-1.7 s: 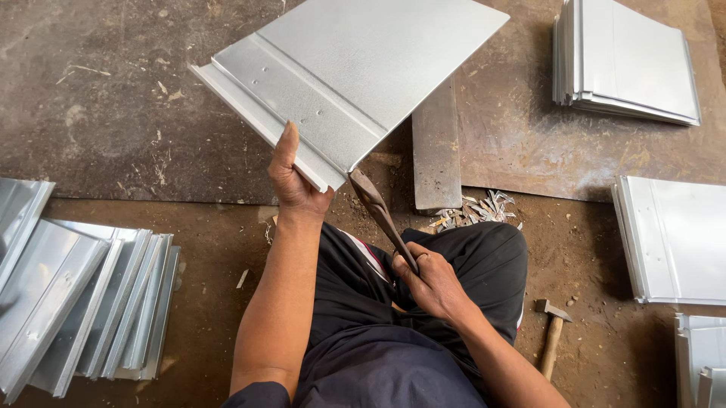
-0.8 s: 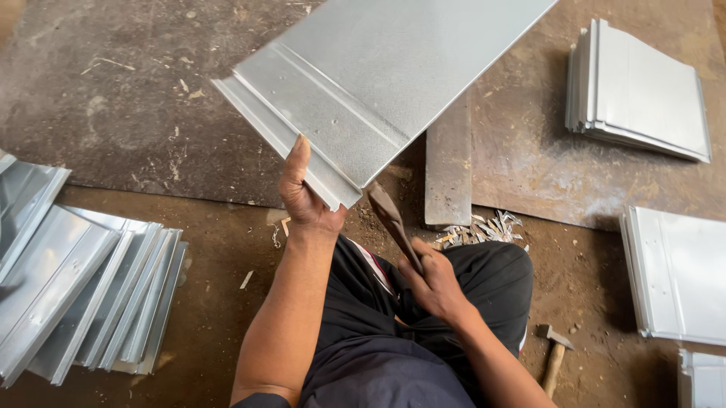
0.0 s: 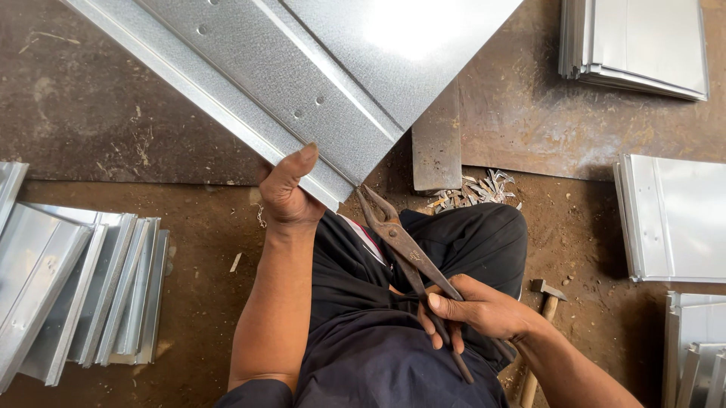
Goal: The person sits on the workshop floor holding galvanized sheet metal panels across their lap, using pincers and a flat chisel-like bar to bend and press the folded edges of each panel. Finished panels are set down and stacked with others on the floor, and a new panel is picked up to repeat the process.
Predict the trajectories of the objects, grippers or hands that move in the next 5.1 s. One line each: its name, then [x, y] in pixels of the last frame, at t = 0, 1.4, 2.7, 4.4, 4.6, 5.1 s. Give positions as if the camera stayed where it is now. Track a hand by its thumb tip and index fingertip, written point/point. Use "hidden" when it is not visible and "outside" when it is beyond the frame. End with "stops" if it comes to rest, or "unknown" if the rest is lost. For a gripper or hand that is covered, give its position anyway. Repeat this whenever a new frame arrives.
galvanized sheet metal panel with handle: [306, 45] [305, 96] [327, 105] [417, 147] [448, 130] [300, 98]
long rusty iron pincers: [417, 263] [412, 294] [398, 275] [433, 305] [433, 305] [389, 256]
left hand: [311, 153]/[304, 116] [311, 186]/[313, 148] [308, 172]/[316, 138] unknown
right hand: [428, 297]/[432, 331] [432, 329]/[439, 359] [420, 312]/[439, 315] [464, 200]/[447, 192] [482, 199]/[464, 192] [388, 212]/[403, 213]

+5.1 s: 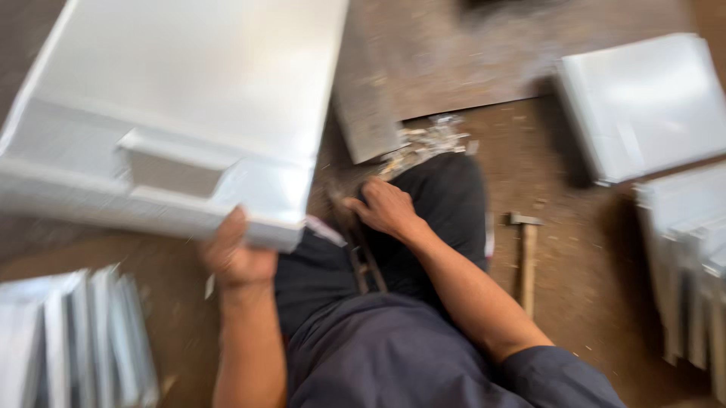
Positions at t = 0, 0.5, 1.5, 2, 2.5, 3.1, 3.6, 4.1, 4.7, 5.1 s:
galvanized sheet metal panel with handle: [181, 102] [171, 125] [170, 132] [181, 143] [171, 158] [137, 132] [139, 130] [120, 114] [213, 137] [220, 141]
long rusty iron pincers: [356, 240] [357, 228] [412, 231] [406, 233] [410, 238] [405, 266] [392, 273] [386, 260] [418, 207] [423, 210]
left hand: [241, 220]/[219, 178] [223, 218]/[217, 179] [267, 225]/[238, 184] [279, 228]/[251, 191] [301, 233]/[288, 213] [230, 220]/[207, 186] [241, 224]/[213, 191] [231, 207]/[206, 170] [252, 188]/[218, 164] [259, 190]/[231, 169]
right hand: [339, 195]/[359, 191] [326, 221]/[336, 219] [426, 257]/[449, 256] [421, 260]/[460, 264] [418, 260]/[461, 260] [410, 295]/[410, 307] [391, 303]/[417, 322] [392, 291]/[410, 304] [444, 223]/[463, 222] [449, 222]/[475, 230]

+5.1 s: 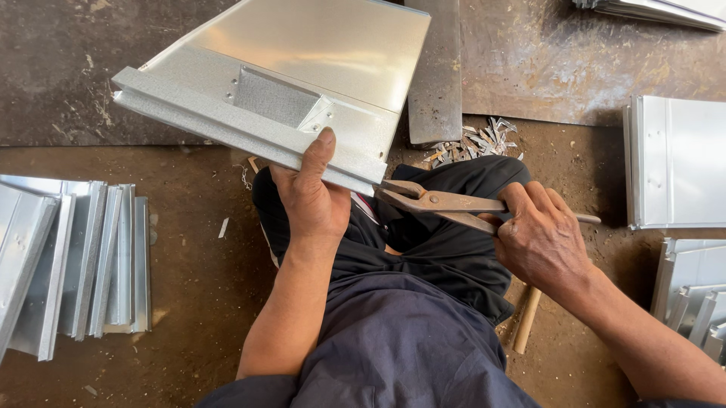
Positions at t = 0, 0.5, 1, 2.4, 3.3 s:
galvanized sheet metal panel with handle: [301, 82] [321, 95] [295, 89] [295, 110] [256, 61]
long rusty iron pincers: [465, 207] [478, 200] [431, 247] [439, 231] [464, 172]
left hand: [328, 143]/[298, 115] [347, 157]/[321, 118] [328, 160]/[290, 118] [372, 181]/[366, 181] [331, 194]/[290, 155]
right hand: [494, 225]/[521, 240] [518, 185]/[534, 191] [451, 276]/[461, 280] [468, 258]/[519, 265] [458, 189]/[473, 192]

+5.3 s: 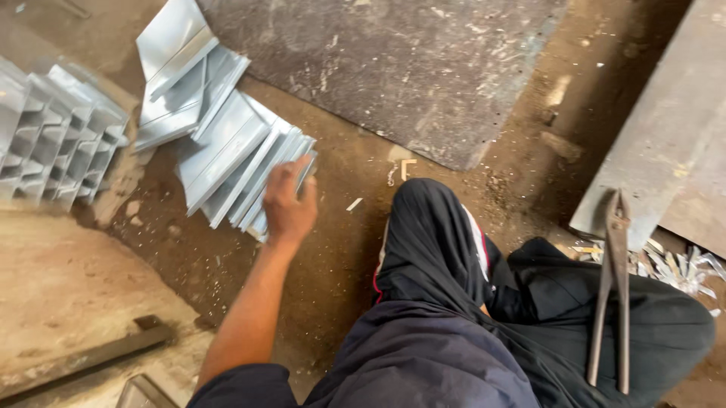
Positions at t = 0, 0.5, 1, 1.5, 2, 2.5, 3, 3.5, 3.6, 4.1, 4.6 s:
long rusty iron pincers: [614, 283] [614, 283] [614, 283] [623, 302] [632, 321] [653, 292] [620, 308] [581, 338] [601, 339] [559, 316] [550, 321]
galvanized sheet metal panel with handle: [221, 150] [225, 154] [255, 99] [526, 204] [528, 133] [485, 134] [507, 119] [545, 111] [536, 111] [545, 78] [547, 82]
left hand: [310, 173]/[308, 149] [256, 167]/[234, 156] [230, 170]/[210, 164] [475, 258]/[474, 265] [461, 225]/[499, 193] [440, 217]/[467, 178] [447, 197]/[480, 158] [467, 173]/[500, 134] [465, 174]/[495, 136] [466, 161]/[500, 122] [458, 164]/[497, 121]

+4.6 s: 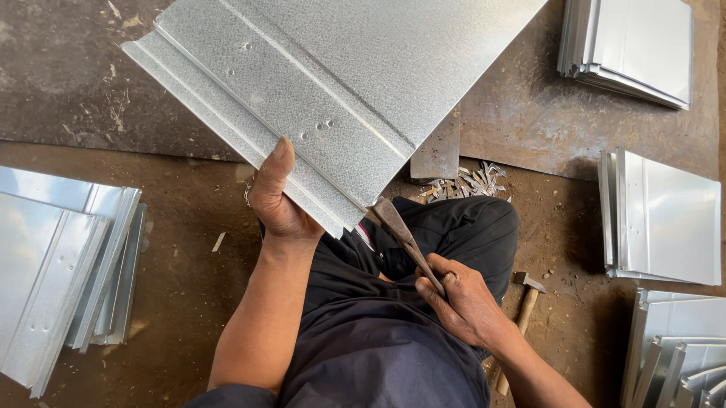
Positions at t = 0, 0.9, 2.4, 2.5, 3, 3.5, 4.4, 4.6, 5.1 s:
long rusty iron pincers: [417, 258] [407, 250] [432, 296] [430, 295] [419, 277] [434, 311] [447, 306] [411, 278] [400, 271]
galvanized sheet metal panel with handle: [335, 68] [365, 79] [320, 85] [314, 87] [261, 65] [334, 105] [380, 149] [324, 96] [320, 92]
left hand: [284, 148]/[304, 102] [279, 151]/[311, 105] [314, 195]/[302, 150] [316, 200]/[299, 153] [315, 171]/[318, 129] [318, 196]/[314, 148] [337, 229]/[337, 185] [302, 163]/[315, 123] [298, 158]/[306, 118]
right hand: [418, 280]/[430, 284] [406, 267]/[418, 268] [444, 329]/[446, 361] [446, 326]/[455, 360] [428, 316]/[423, 339] [441, 340]/[440, 368] [462, 335]/[468, 349] [425, 318]/[419, 311] [407, 304]/[394, 288]

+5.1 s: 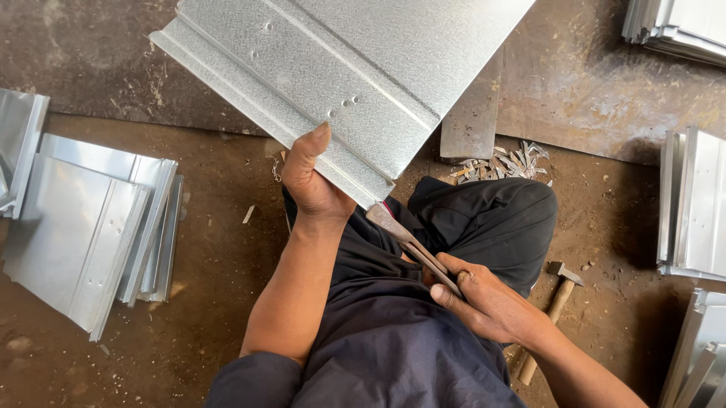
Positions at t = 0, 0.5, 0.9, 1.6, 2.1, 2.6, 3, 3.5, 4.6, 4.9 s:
long rusty iron pincers: [422, 255] [411, 237] [477, 221] [491, 267] [483, 221] [478, 186] [519, 232] [482, 274] [492, 282] [455, 285]
galvanized sheet metal panel with handle: [346, 62] [397, 54] [317, 28] [427, 123] [388, 99] [313, 60] [325, 78] [352, 100] [315, 78] [315, 56]
left hand: [320, 133]/[331, 91] [319, 122]/[345, 84] [368, 139]/[333, 87] [359, 183]/[410, 188] [375, 210]/[382, 156] [359, 194]/[348, 151] [374, 198]/[365, 157] [395, 217]/[390, 178] [360, 197]/[350, 151] [354, 188]/[340, 140]
right hand: [429, 288]/[416, 271] [409, 260]/[414, 251] [459, 230]/[470, 240] [484, 188]/[475, 176] [477, 174]/[466, 152] [453, 194]/[461, 193] [498, 258]/[501, 283] [499, 303]/[527, 324] [496, 308]/[498, 319] [464, 314]/[454, 330]

